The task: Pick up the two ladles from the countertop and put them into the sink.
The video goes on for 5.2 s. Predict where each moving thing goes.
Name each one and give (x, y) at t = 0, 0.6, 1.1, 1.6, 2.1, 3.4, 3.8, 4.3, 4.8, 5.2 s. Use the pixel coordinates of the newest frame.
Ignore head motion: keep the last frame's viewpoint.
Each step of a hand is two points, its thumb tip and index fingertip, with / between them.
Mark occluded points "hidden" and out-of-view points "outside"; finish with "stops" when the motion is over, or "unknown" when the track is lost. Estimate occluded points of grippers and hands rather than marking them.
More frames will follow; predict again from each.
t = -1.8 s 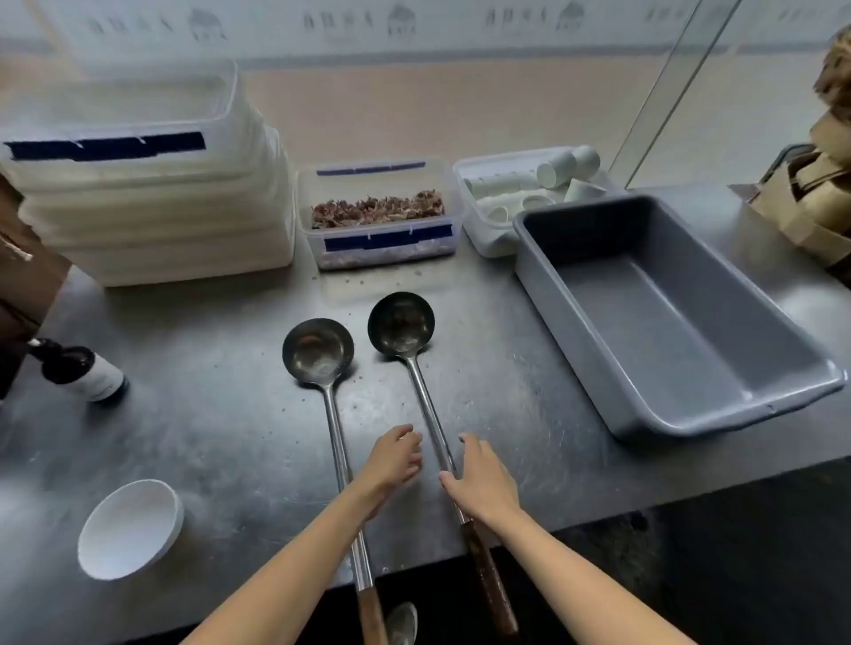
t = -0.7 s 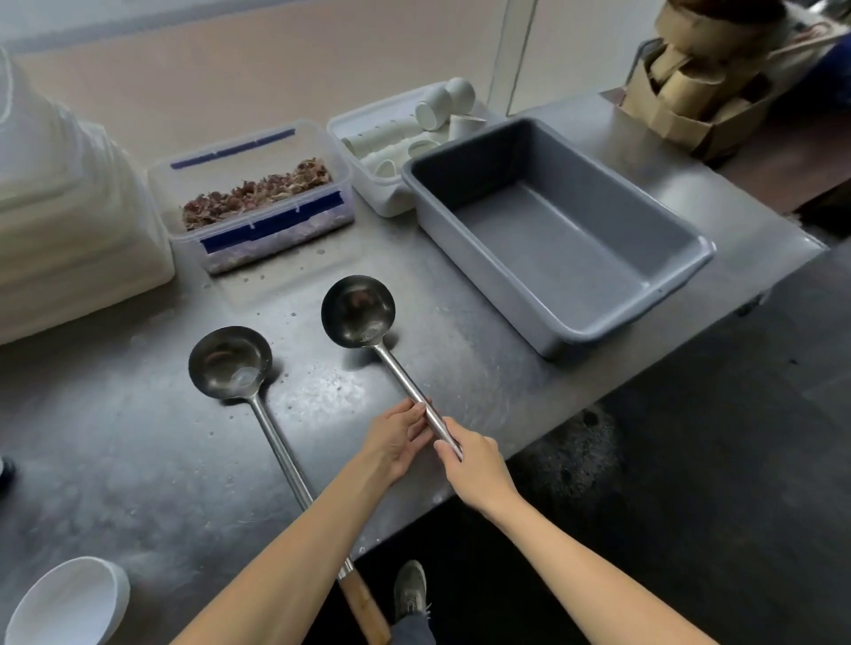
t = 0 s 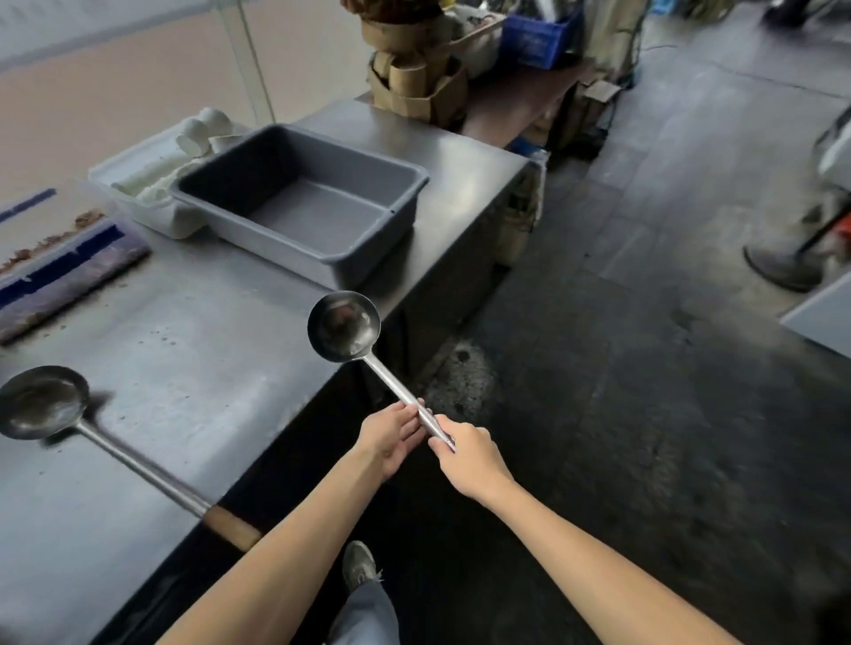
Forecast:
steel ladle with dark brown handle: (398, 387) (659, 478) outside outside outside outside outside outside outside outside
left hand: (416, 413)/(425, 408) (661, 514)/(673, 511) outside outside outside outside outside outside outside outside
right hand: (434, 438)/(426, 423) (682, 561)/(672, 535) outside outside outside outside outside outside outside outside

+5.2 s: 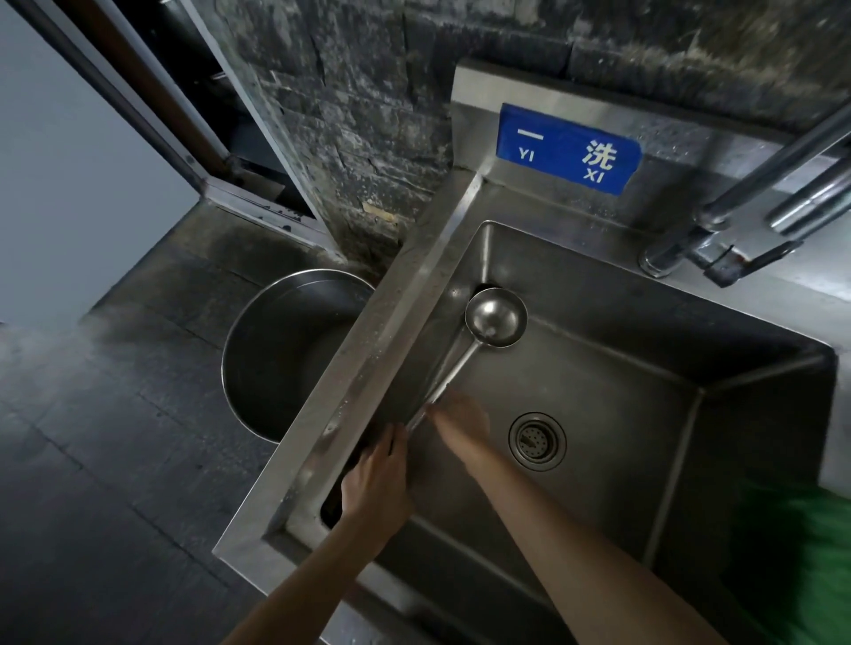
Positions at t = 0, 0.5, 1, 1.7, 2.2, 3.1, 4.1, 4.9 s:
left hand: (405, 480)/(400, 416) (393, 497)/(373, 414) outside unknown
right hand: (425, 404)/(437, 395) (418, 450)/(440, 377) outside/(160, 582) outside unknown

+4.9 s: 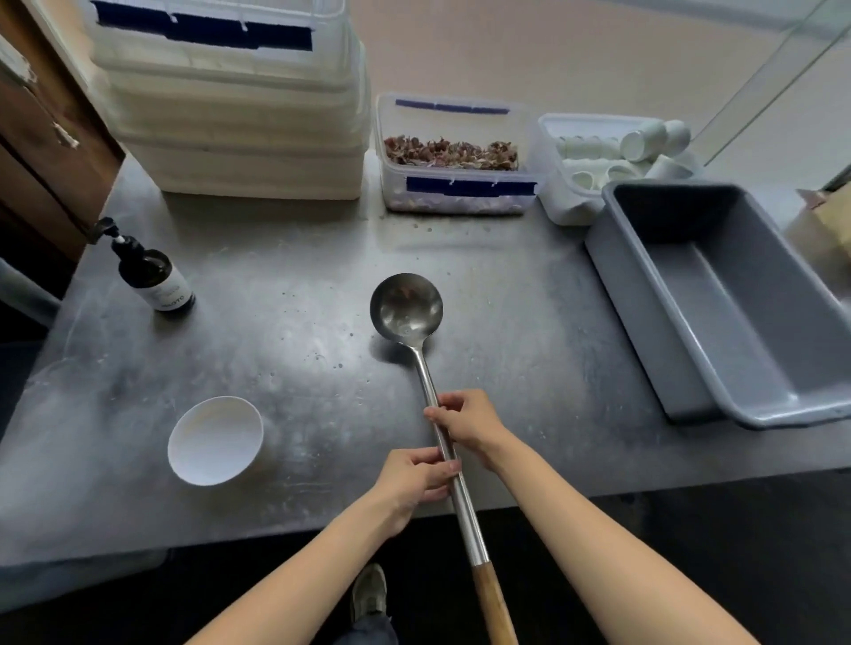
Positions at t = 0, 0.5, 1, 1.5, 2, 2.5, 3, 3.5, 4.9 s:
steel ladle with light wooden handle: (439, 423) (564, 526) outside outside outside hidden hidden hidden hidden
left hand: (460, 467)/(462, 458) (580, 584)/(584, 568) outside outside outside unknown
right hand: (426, 414)/(430, 412) (543, 501)/(547, 506) outside outside outside unknown

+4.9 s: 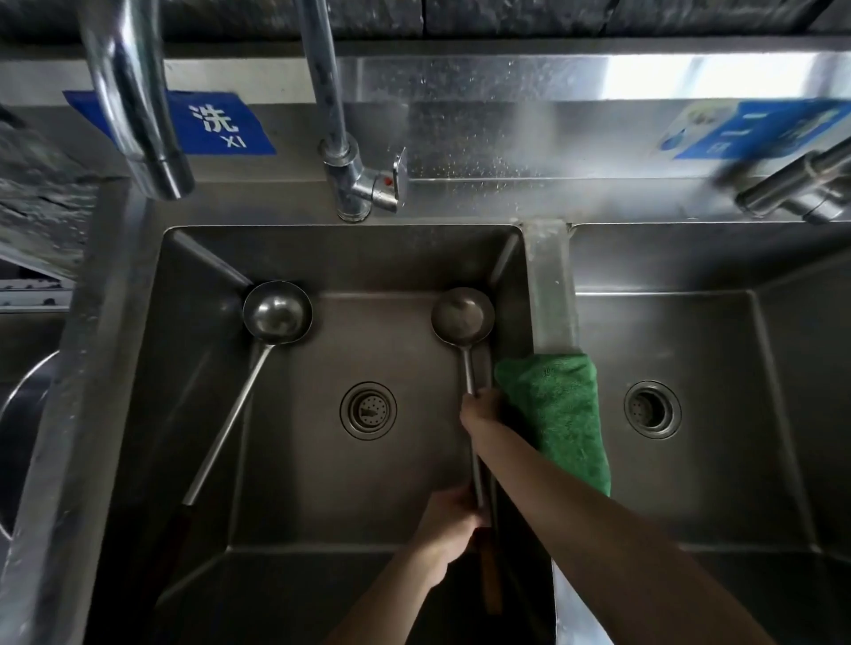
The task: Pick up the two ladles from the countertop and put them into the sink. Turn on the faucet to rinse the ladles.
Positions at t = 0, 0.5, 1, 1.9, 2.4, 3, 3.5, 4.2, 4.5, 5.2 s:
steel ladle with light wooden handle: (473, 426) (475, 417) (471, 411) (471, 411) (471, 411) (471, 411) (471, 411) (477, 421) (477, 426) (396, 402)
left hand: (482, 523)/(493, 506) (451, 501)/(442, 476) (336, 324)/(301, 273) (349, 177)/(346, 182) (346, 177)/(346, 190) (345, 192)/(342, 182) (377, 290)/(382, 275) (461, 421)/(475, 431) (466, 436)/(474, 429) (385, 393)/(390, 392)
right hand: (470, 398)/(469, 398) (456, 389)/(468, 383) (405, 314)/(454, 283) (400, 171)/(399, 170) (413, 175)/(406, 173) (402, 181)/(416, 182) (442, 293)/(450, 287) (466, 430)/(474, 426) (473, 436)/(470, 421) (407, 428)/(401, 441)

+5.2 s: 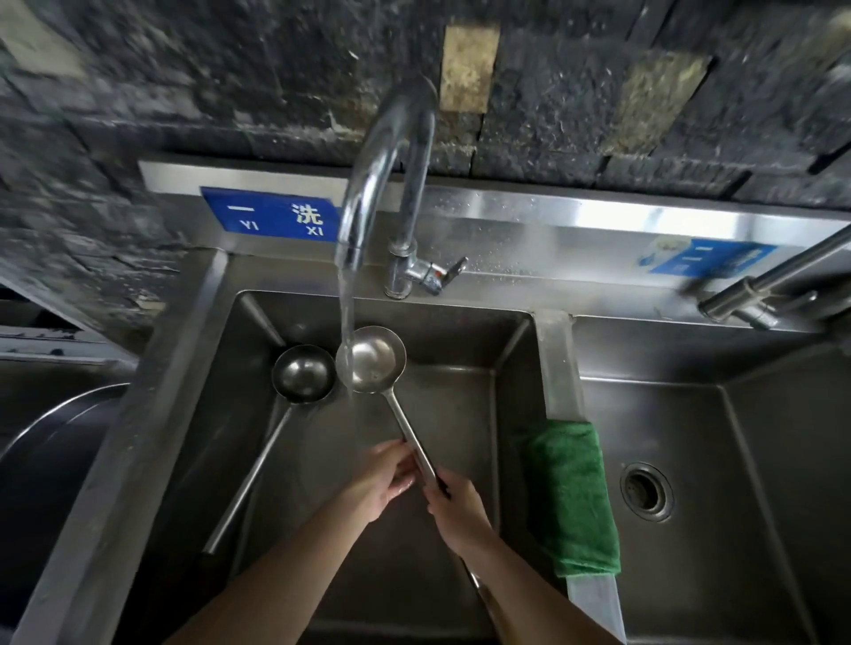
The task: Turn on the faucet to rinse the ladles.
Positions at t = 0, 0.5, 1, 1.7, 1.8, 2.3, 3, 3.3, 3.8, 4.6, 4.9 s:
steel ladle with light wooden handle: (422, 459) (354, 407) (326, 362) (366, 412) (385, 443) (415, 471) (440, 479) (446, 471) (439, 473) (419, 492) (418, 482)
left hand: (413, 449)/(418, 448) (330, 374)/(331, 368) (299, 327)/(296, 317) (324, 357)/(339, 367) (337, 386)/(358, 394) (359, 427)/(357, 433) (347, 458)/(363, 391) (325, 430)/(347, 391) (327, 454)/(336, 410) (348, 405)/(351, 388) (347, 378)/(357, 388)
right hand: (430, 485)/(424, 498) (364, 439)/(356, 442) (330, 401)/(343, 415) (363, 426)/(381, 439) (380, 454)/(400, 467) (391, 451)/(397, 445) (399, 452)/(390, 434) (413, 458)/(398, 427) (430, 477)/(386, 427) (415, 496)/(360, 441) (419, 488)/(371, 428)

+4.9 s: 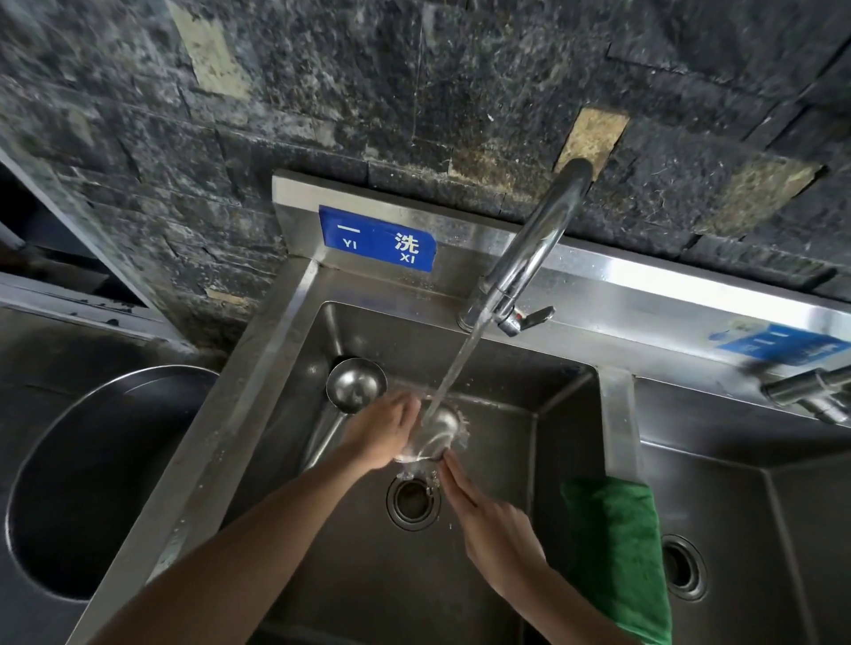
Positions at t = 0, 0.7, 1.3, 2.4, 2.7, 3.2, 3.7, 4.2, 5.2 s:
steel ladle with light wooden handle: (484, 516) (456, 509) (428, 434) (433, 404) (477, 449) (496, 513) (492, 491) (471, 550) (483, 542)
left hand: (428, 402)/(426, 411) (439, 413)/(434, 424) (409, 395)/(409, 393) (395, 342)/(407, 341) (444, 397)/(452, 419) (423, 390)/(426, 410) (433, 431)/(434, 391) (411, 517)/(417, 464) (450, 504)/(462, 515)
right hand: (479, 522)/(441, 454) (446, 507)/(414, 455) (394, 405)/(394, 404) (430, 412)/(439, 415) (453, 426)/(457, 431) (463, 492)/(467, 480) (459, 461)/(460, 463) (443, 510)/(438, 531) (463, 499)/(460, 513)

